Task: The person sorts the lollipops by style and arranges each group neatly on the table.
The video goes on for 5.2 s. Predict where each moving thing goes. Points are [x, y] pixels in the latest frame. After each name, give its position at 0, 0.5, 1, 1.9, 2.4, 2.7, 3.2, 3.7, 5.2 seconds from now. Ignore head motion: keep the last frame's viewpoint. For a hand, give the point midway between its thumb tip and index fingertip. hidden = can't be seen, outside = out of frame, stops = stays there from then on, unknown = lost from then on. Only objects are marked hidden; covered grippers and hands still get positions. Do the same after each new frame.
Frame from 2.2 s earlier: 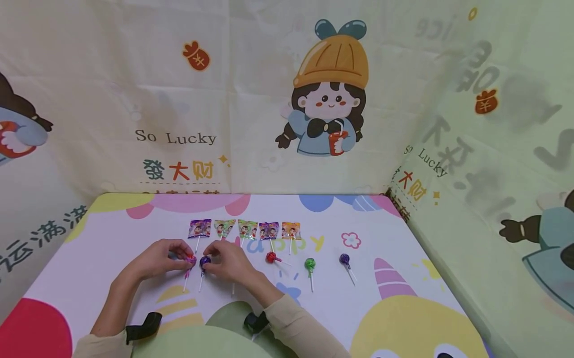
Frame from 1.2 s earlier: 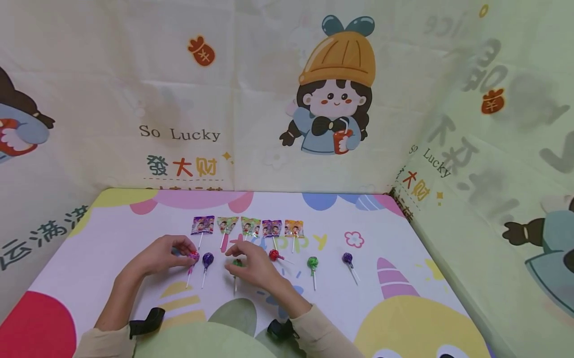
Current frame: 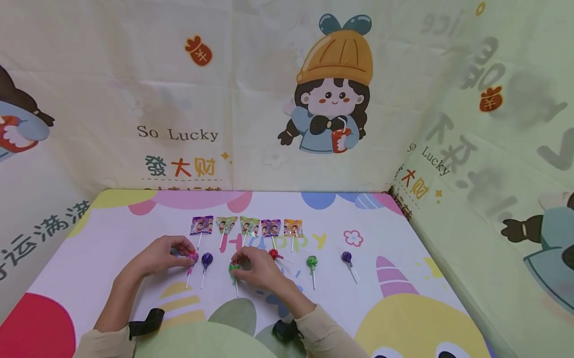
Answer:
green round lollipop: [234, 268] [234, 268] [232, 266] [220, 262] stops
right hand: [229, 270] [229, 271] [229, 269] [218, 261] [216, 260] [216, 260] [217, 260] [219, 260] [229, 253]

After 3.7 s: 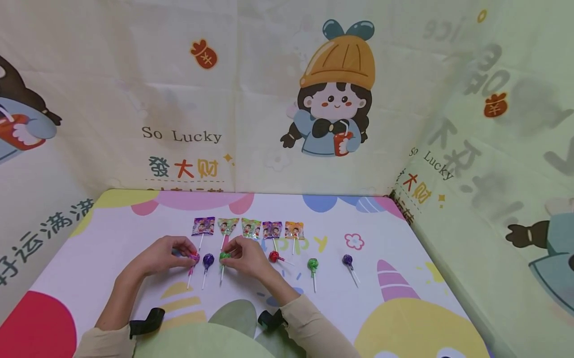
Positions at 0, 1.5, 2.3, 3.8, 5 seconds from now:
right hand: [221, 260] [231, 253] [250, 248] [271, 254] [265, 258]

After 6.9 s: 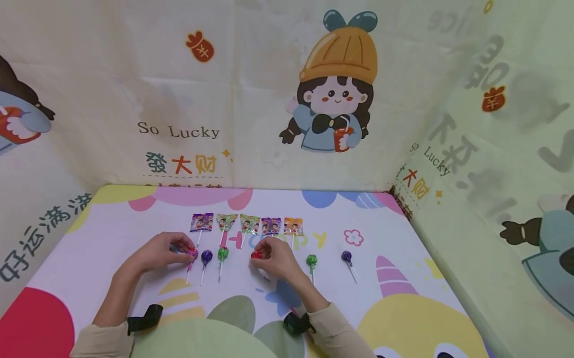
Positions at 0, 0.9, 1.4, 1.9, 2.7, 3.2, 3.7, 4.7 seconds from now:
red round lollipop: [257, 256] [250, 254] [245, 255] [240, 254] [237, 255] stops
right hand: [252, 259] [243, 258] [239, 258] [234, 257] [231, 258] [230, 258] [231, 258] [241, 260]

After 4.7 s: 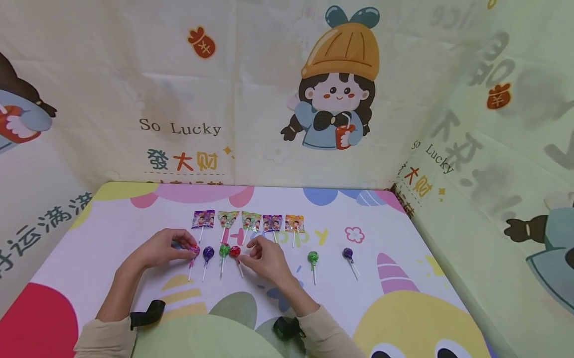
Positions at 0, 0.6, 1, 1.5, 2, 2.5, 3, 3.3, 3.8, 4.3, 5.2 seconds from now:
right hand: [242, 256] [254, 256] [259, 257] [269, 256] [277, 256] [288, 255] [300, 253] [307, 254] [312, 257] stops

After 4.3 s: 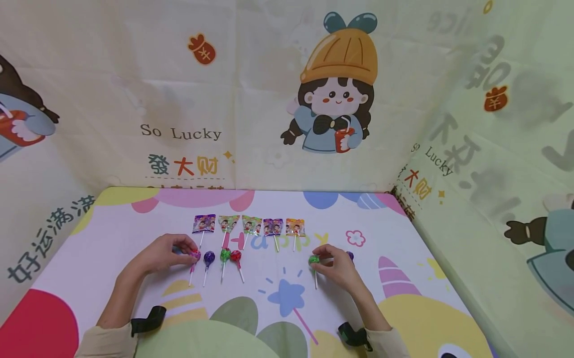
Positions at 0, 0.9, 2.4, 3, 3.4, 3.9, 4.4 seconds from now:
green round lollipop: [314, 261] [314, 261] [298, 255] [286, 255] [279, 253] [267, 252] [258, 253]
right hand: [313, 264] [311, 264] [295, 258] [282, 257] [274, 256] [263, 254] [253, 255]

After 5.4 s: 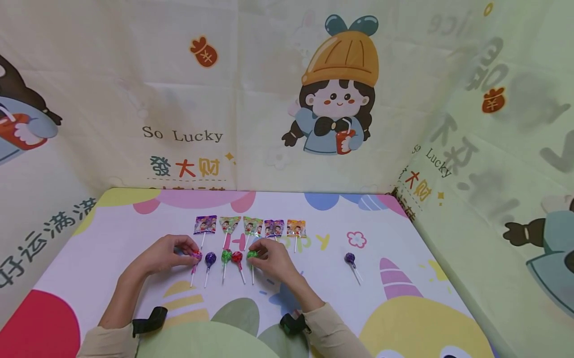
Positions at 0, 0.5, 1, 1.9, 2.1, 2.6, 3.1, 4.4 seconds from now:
right hand: [246, 258] [247, 259] [248, 259] [259, 259] [261, 260] [271, 261] [280, 260] [302, 256]

